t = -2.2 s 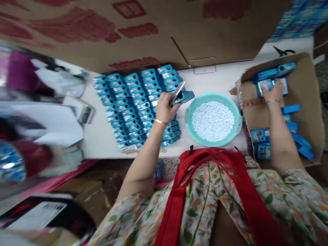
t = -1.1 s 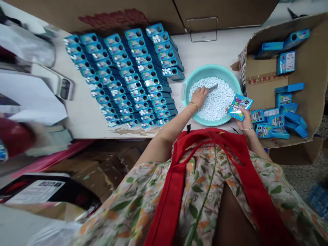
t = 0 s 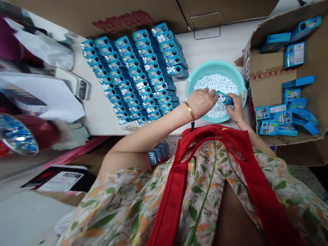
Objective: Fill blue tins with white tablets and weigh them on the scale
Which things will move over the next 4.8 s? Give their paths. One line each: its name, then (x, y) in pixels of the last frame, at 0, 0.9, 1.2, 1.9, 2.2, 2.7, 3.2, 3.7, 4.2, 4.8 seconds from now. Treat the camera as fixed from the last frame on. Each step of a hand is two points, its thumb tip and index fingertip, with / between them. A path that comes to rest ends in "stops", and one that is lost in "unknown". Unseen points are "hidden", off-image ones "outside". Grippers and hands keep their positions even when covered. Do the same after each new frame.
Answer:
metal scoop: (218, 96) (217, 106) (217, 105) (214, 86) (215, 96) (216, 105) (222, 98) (217, 101) (217, 102) (211, 86)
blue tin: (224, 98) (233, 94) (234, 91) (228, 95) (232, 90) (231, 92) (225, 97) (230, 91) (228, 92) (227, 92)
left hand: (213, 100)/(214, 102) (213, 110)/(218, 107) (210, 107)/(214, 103) (205, 89)/(207, 88) (210, 99)/(213, 98) (210, 107)/(212, 103) (215, 99)/(215, 101) (214, 104)/(217, 103) (210, 105)/(213, 101) (203, 90)/(206, 88)
right hand: (226, 104)/(225, 97) (230, 100)/(237, 91) (231, 98)/(236, 90) (228, 101)/(229, 94) (231, 97)/(236, 89) (230, 99)/(234, 90) (227, 103)/(226, 95) (230, 98)/(233, 89) (228, 98)/(231, 90) (228, 99)/(230, 91)

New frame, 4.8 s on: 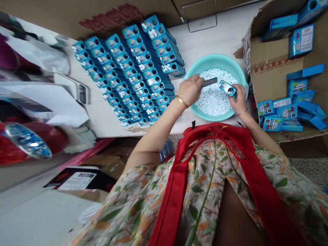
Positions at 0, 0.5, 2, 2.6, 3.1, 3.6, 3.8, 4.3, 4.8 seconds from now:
metal scoop: (210, 82) (221, 105) (168, 73) (177, 68) (222, 94) (218, 97) (216, 95) (219, 91) hidden
blue tin: (228, 88) (231, 84) (173, 78) (177, 68) (175, 74) stops
blue tin: (273, 124) (273, 124) (268, 122) (295, 81) (240, 100) (243, 93) (230, 95) (227, 93) (236, 85)
left hand: (201, 87)/(205, 84) (218, 109)/(220, 105) (174, 86)/(168, 79) (179, 79)/(172, 73) (218, 97)/(223, 96) (210, 102)/(213, 97) (208, 100)/(212, 95) (211, 92)/(212, 92) (217, 105)/(222, 104)
right hand: (228, 94)/(230, 86) (230, 92)/(234, 82) (270, 129)/(270, 111) (274, 84)/(302, 70) (246, 95)/(244, 91) (241, 99)/(249, 89) (233, 100)/(234, 91) (229, 99)/(229, 90) (234, 93)/(241, 81)

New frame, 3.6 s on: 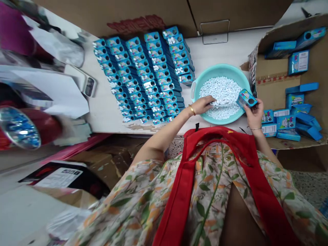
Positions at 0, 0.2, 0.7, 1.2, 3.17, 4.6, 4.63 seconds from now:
metal scoop: (221, 103) (220, 100) (224, 97) hidden (223, 102) (225, 111) (224, 109)
blue tin: (247, 100) (234, 100) (231, 99) (240, 93) (235, 94) hidden hidden
left hand: (213, 107)/(217, 103) (212, 104)/(217, 100) (216, 98)/(217, 98) (219, 111)/(224, 111) (216, 107)/(219, 103) (219, 114)/(221, 110) (218, 113)/(221, 109)
right hand: (243, 106)/(251, 98) (235, 107)/(237, 99) (231, 106)/(232, 98) (237, 100)/(243, 91) (235, 101)/(238, 93) unknown

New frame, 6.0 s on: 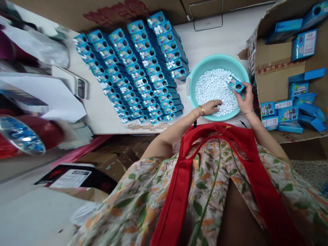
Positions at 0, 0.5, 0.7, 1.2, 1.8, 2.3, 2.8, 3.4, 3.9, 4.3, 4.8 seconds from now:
metal scoop: (223, 106) (223, 89) (223, 92) (212, 89) (179, 75) (191, 90) (193, 84) (209, 87) (218, 95) (222, 93) (216, 89)
blue tin: (235, 85) (229, 91) (227, 93) (217, 98) (179, 79) stops
blue tin: (268, 109) (268, 109) (268, 109) (268, 109) (267, 105) (266, 104) (306, 87) (245, 97) (246, 98) (246, 95) (233, 94)
left hand: (219, 110)/(222, 107) (214, 94)/(217, 92) (217, 94)/(218, 94) (207, 100)/(205, 91) (180, 86)/(177, 80) (195, 98)/(189, 95) (199, 95)/(191, 91) (202, 93)/(203, 90) (215, 102)/(219, 97) (215, 99)/(217, 92) (206, 94)/(209, 89)
right hand: (234, 93)/(239, 83) (230, 98)/(229, 88) (228, 98)/(227, 89) (241, 95)/(245, 86) (261, 104)/(272, 95) (259, 103)/(263, 99) (314, 89)/(308, 70) (253, 100)/(247, 93) (248, 103)/(250, 96) (243, 103)/(251, 94) (233, 100)/(236, 91)

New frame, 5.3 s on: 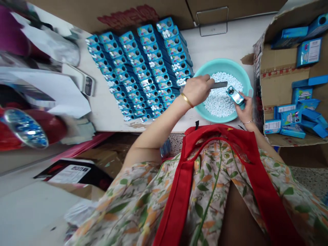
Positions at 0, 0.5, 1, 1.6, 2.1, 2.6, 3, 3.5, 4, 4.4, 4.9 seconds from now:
metal scoop: (219, 85) (218, 89) (217, 92) (224, 89) (221, 92) (219, 94) (226, 97) (222, 89) (225, 103) (215, 95) (225, 98)
blue tin: (236, 96) (242, 95) (235, 95) (234, 96) (241, 98) (234, 100) (229, 100) (240, 102) (244, 102) (230, 99) (230, 100)
left hand: (210, 87)/(213, 85) (218, 103)/(222, 100) (209, 98)/(212, 92) (214, 91)/(218, 90) (220, 105)/(225, 102) (211, 100)/(214, 93) (220, 98)/(220, 100) (215, 93)/(219, 91) (219, 106)/(222, 101) (207, 99)/(211, 94) (219, 97)/(219, 100)
right hand: (234, 104)/(240, 95) (238, 101)/(248, 89) (231, 103)/(236, 87) (230, 103)/(234, 86) (229, 107)/(242, 89) (227, 105)/(238, 90) (222, 103)/(230, 92) (226, 111)/(243, 90) (235, 111)/(248, 91) (228, 104)/(236, 94) (227, 104)/(230, 97)

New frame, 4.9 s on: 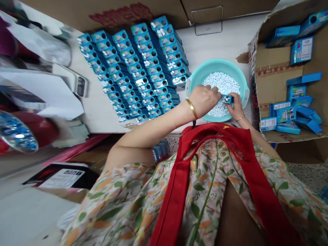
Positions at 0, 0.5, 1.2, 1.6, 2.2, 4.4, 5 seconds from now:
metal scoop: (221, 96) (218, 97) (216, 97) (222, 97) (179, 81) (232, 78) (228, 98)
blue tin: (227, 99) (235, 91) (228, 94) (226, 98) (186, 89) (181, 89) (181, 89)
blue tin: (286, 115) (286, 115) (286, 115) (286, 115) (286, 115) (248, 100) (254, 97)
left hand: (215, 96)/(215, 99) (212, 101)/(215, 100) (208, 101)/(211, 97) (214, 97)/(215, 98) (181, 93)/(176, 86) (228, 87)/(228, 82) (221, 104)/(227, 100)
right hand: (224, 103)/(227, 96) (233, 98)/(241, 88) (229, 98)/(231, 92) (224, 101)/(224, 95) (255, 90)/(260, 84) (251, 103)/(254, 99) (258, 99)/(254, 97)

